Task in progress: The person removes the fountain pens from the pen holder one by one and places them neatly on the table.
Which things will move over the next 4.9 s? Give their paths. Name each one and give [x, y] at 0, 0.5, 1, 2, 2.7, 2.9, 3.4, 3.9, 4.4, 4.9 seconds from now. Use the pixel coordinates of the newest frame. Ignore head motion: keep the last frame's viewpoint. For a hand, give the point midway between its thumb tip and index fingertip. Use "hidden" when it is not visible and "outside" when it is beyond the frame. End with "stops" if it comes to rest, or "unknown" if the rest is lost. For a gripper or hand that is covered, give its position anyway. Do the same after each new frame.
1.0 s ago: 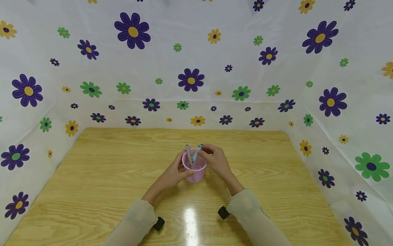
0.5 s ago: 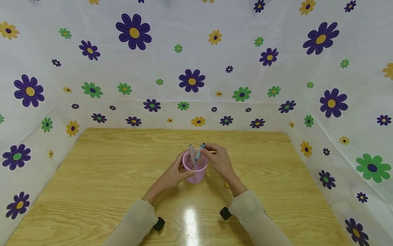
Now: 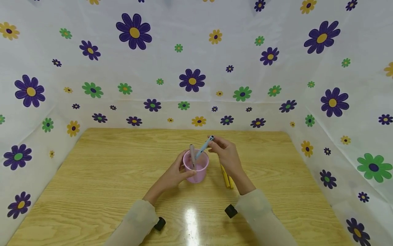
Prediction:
light blue fountain pen: [203, 148] [215, 142] [226, 144] [251, 157] [247, 169] [245, 170] [242, 171] [240, 171] stops
right hand: [209, 140] [222, 132] [234, 131] [255, 143] [252, 153] [250, 154] [245, 156] [241, 155] [238, 155] [236, 156]

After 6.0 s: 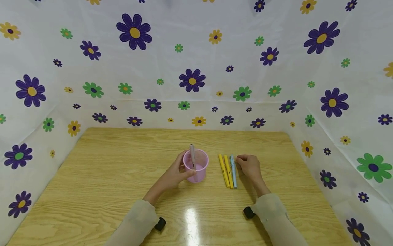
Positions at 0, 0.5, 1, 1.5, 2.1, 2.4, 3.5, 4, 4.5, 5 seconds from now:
right hand: [237, 157] [239, 155] [241, 150] [240, 146] [230, 144] [224, 143] [201, 145] [196, 147] stops

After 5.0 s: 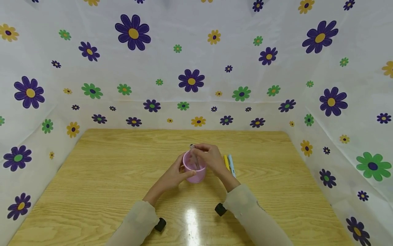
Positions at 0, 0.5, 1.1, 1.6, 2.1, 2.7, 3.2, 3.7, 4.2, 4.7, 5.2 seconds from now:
dusty pink fountain pen: [195, 158] [199, 153] [208, 147] [226, 145] [243, 153] [254, 161] [254, 169] [251, 170] [246, 172] stops
right hand: [194, 148] [198, 141] [212, 133] [231, 132] [249, 138] [258, 146] [256, 153] [253, 155] [248, 156] [246, 154] [245, 156]

